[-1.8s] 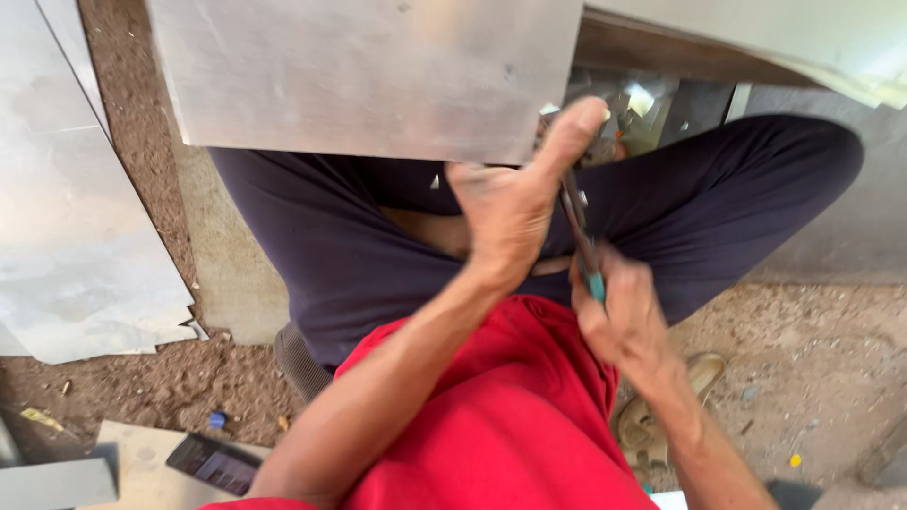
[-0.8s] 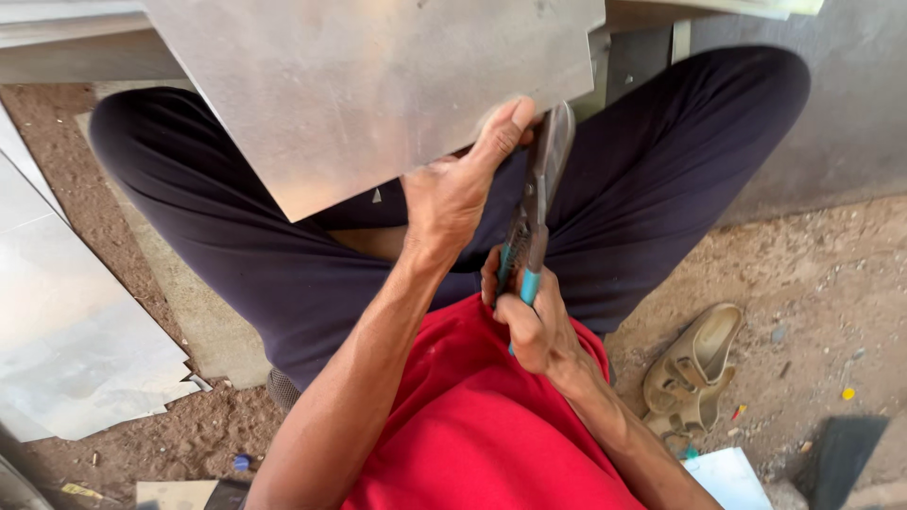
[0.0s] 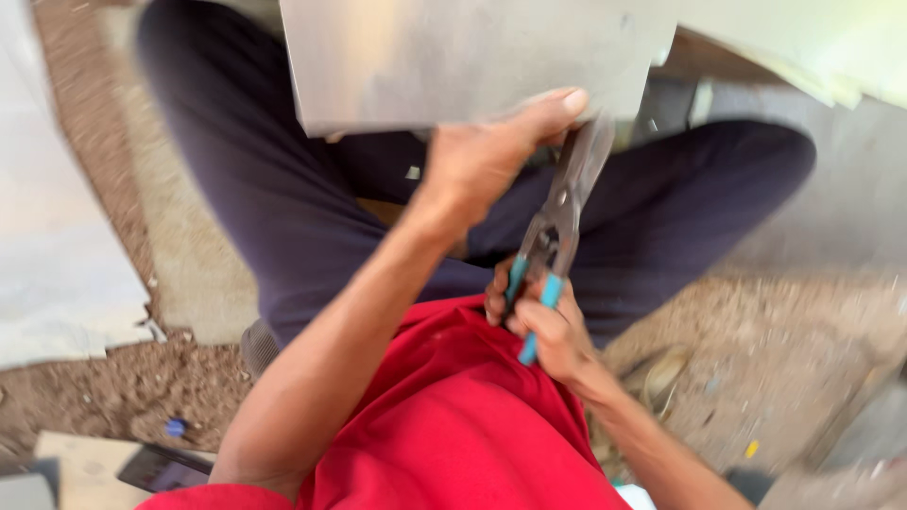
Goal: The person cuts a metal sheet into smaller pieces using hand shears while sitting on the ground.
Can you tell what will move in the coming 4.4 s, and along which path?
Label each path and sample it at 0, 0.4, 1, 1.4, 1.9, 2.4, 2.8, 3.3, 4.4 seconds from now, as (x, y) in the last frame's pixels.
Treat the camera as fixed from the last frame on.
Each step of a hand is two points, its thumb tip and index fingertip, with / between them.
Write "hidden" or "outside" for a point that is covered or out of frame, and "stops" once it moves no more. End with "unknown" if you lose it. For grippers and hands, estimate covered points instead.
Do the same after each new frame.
tin snips with teal handles: (560, 227) (482, 174) (469, 160) (554, 203) (563, 228) (534, 251) (469, 222) (464, 210) (516, 201)
silver metal sheet: (468, 57) outside (373, 0) (463, 7) (454, 39) (457, 39) (569, 56) (570, 37) outside
left hand: (554, 104)/(546, 106) (334, 133)/(279, 59) (349, 135)/(285, 52) (465, 144)/(462, 93) (470, 152)/(459, 147) (250, 38)/(260, 41) (385, 140)/(374, 117) (411, 55)/(396, 60) (361, 147)/(361, 122)
right hand: (523, 315)/(504, 290) (529, 259)/(488, 226) (527, 242)/(496, 222) (561, 276)/(559, 275) (571, 308)/(562, 308) (553, 311)/(538, 310) (496, 317)/(468, 282) (492, 292)/(503, 296) (562, 277)/(528, 241)

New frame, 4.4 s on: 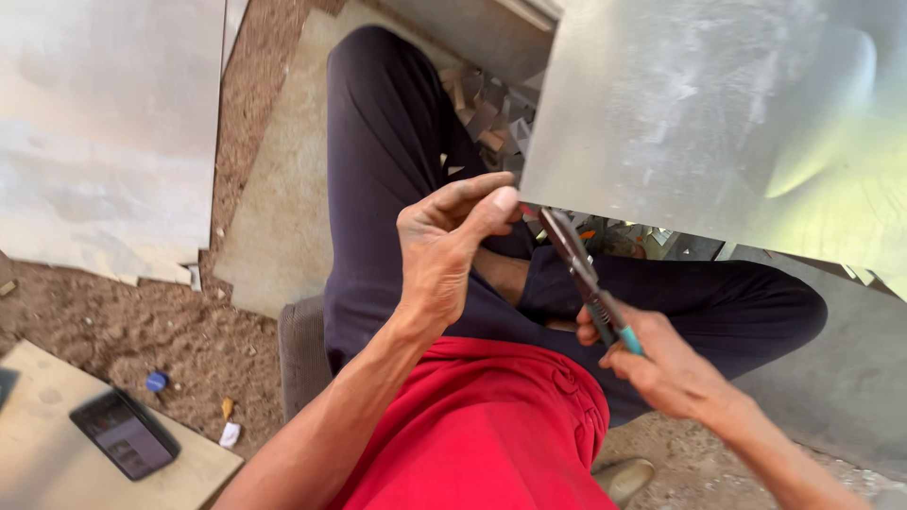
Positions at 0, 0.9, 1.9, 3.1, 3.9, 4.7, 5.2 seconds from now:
tin snips with teal handles: (585, 280) (609, 316) (592, 313) (632, 334) (599, 356) (576, 279) (581, 265)
silver metal sheet: (716, 113) (728, 130) (729, 214) (607, 168) (682, 203) (637, 157) (647, 154)
left hand: (509, 196)/(509, 177) (603, 53)/(568, 109) (612, 230)/(615, 214) (682, 264)/(676, 256) (660, 200)/(646, 194) (551, 219)/(545, 215) (556, 227)/(549, 225)
right hand: (609, 357)/(583, 317) (633, 377)/(633, 374) (560, 388)/(546, 362) (590, 395)/(577, 369) (591, 424)/(567, 392) (590, 367)/(556, 312) (592, 347)/(576, 328)

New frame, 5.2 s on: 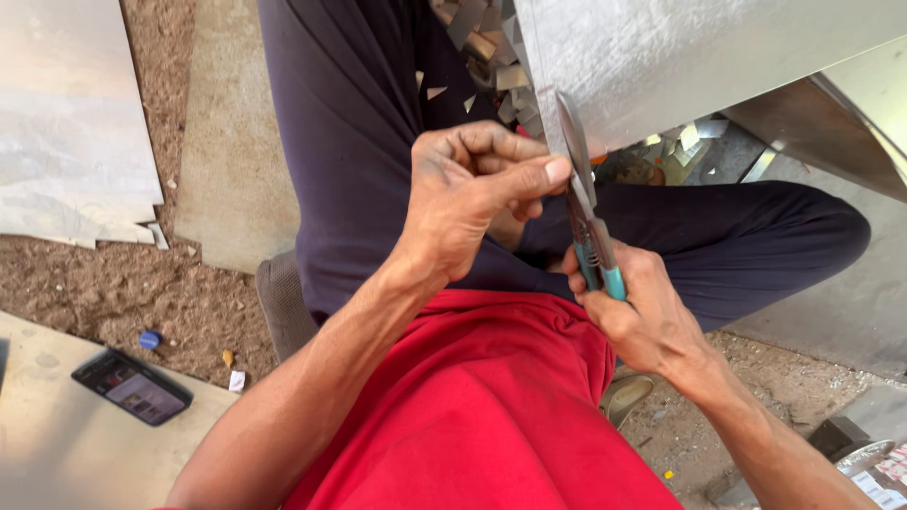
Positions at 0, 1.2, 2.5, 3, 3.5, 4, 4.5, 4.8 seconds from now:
tin snips with teal handles: (585, 203) (633, 294) (651, 295) (667, 261) (630, 305) (634, 270) (619, 251) (612, 237)
silver metal sheet: (680, 60) outside (614, 12) (606, 23) (659, 74) (652, 57) (682, 65) (673, 10)
left hand: (555, 165)/(547, 161) (669, 38)/(647, 47) (756, 196)/(740, 178) (748, 211)/(737, 185) (742, 216)/(736, 178) (562, 174)/(571, 163) (597, 195)/(563, 135) (589, 205)/(564, 144)
right hand: (594, 297)/(577, 275) (589, 348)/(577, 338) (614, 357)/(596, 307) (628, 336)/(610, 304) (611, 370)/(595, 330) (638, 346)/(620, 300) (639, 336)/(613, 293) (625, 306)/(627, 305)

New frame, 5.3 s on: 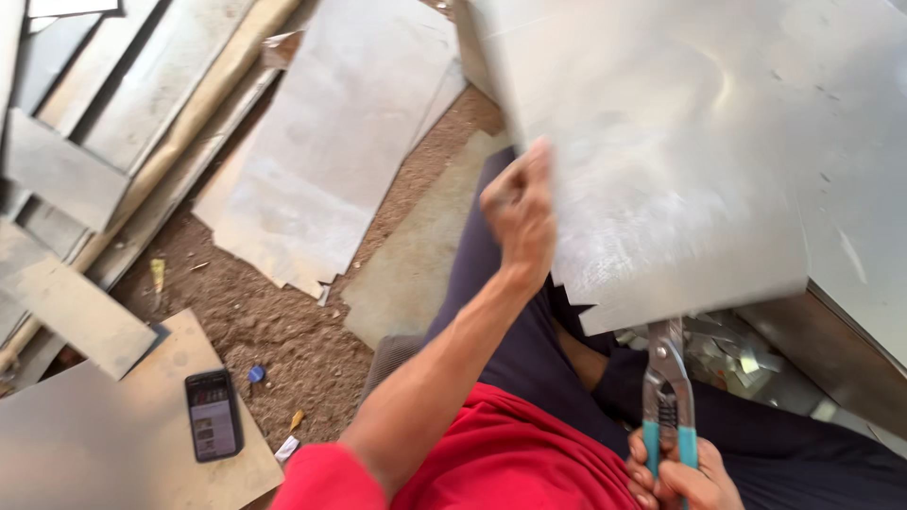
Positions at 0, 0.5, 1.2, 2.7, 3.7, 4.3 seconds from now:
tin snips with teal handles: (667, 390) (608, 341) (683, 403) (696, 495) (677, 405) (707, 466)
silver metal sheet: (652, 156) (326, 122) (369, 204) stops
silver metal sheet: (857, 170) (857, 170) (863, 220) (802, 291) (796, 307) (695, 257)
left hand: (538, 153)/(542, 199) (389, 108)/(407, 114) (623, 223)/(611, 209) (759, 332)/(716, 383) (681, 257)/(645, 277) (762, 370)/(754, 363)
right hand: (661, 473)/(639, 451) (602, 425)/(586, 414) (659, 460)/(644, 447) outside (681, 478)/(673, 473) outside/(646, 490)

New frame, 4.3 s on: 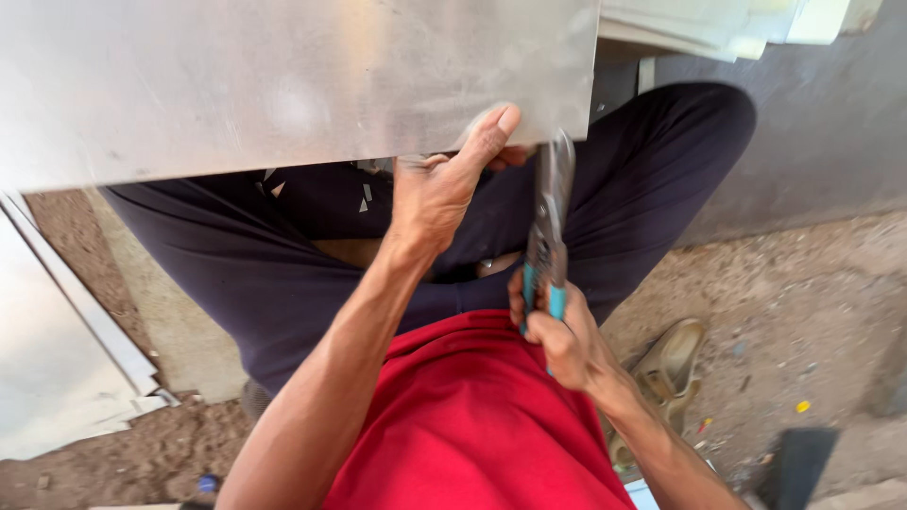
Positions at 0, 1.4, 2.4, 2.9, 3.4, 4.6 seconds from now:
tin snips with teal handles: (547, 234) (448, 210) (526, 240) (559, 233) (559, 231) (528, 249)
silver metal sheet: (305, 82) (406, 31) (359, 66) (355, 47) (341, 42) (427, 59)
left hand: (505, 124)/(505, 112) (351, 194)/(300, 123) (312, 159)/(326, 159) (568, 148)/(566, 135) (551, 144)/(546, 134) (264, 188)/(297, 174)
right hand: (536, 324)/(517, 297) (502, 297)/(453, 240) (533, 305)/(527, 303) (525, 311)/(507, 263) (548, 289)/(539, 283) (530, 314)/(517, 310)

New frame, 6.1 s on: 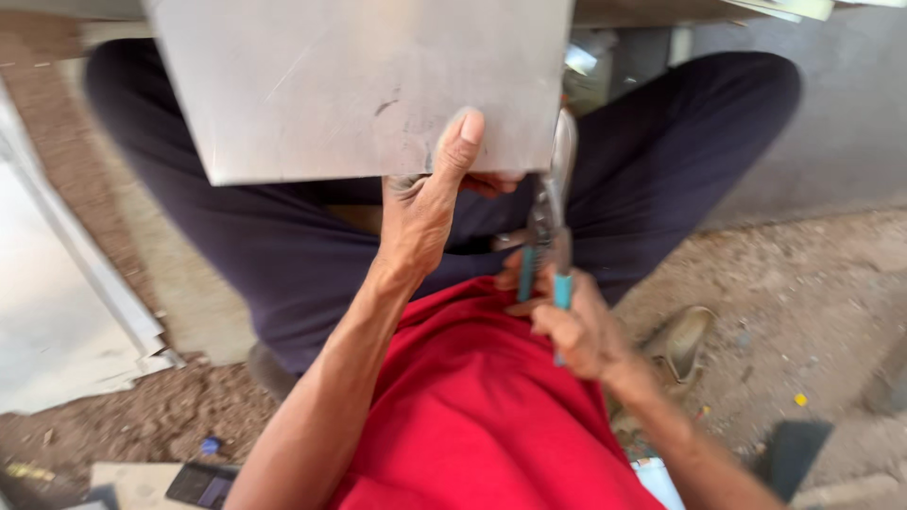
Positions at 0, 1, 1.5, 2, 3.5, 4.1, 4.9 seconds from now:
tin snips with teal handles: (550, 224) (543, 206) (517, 189) (515, 189) (500, 173) (573, 222) (598, 234)
silver metal sheet: (368, 85) (383, 110) (350, 66) outside (448, 23) (417, 18) (498, 67)
left hand: (457, 131)/(480, 142) (495, 140)/(500, 135) (380, 91)/(385, 95) (362, 140)/(327, 86) (415, 132)/(381, 81) (397, 110)/(378, 65) (603, 147)/(610, 149)
right hand: (544, 314)/(512, 264) (522, 285)/(502, 259) (536, 257)/(534, 244) (561, 266)/(524, 230) (511, 262)/(500, 254) (561, 303)/(541, 293) (575, 313)/(554, 275)

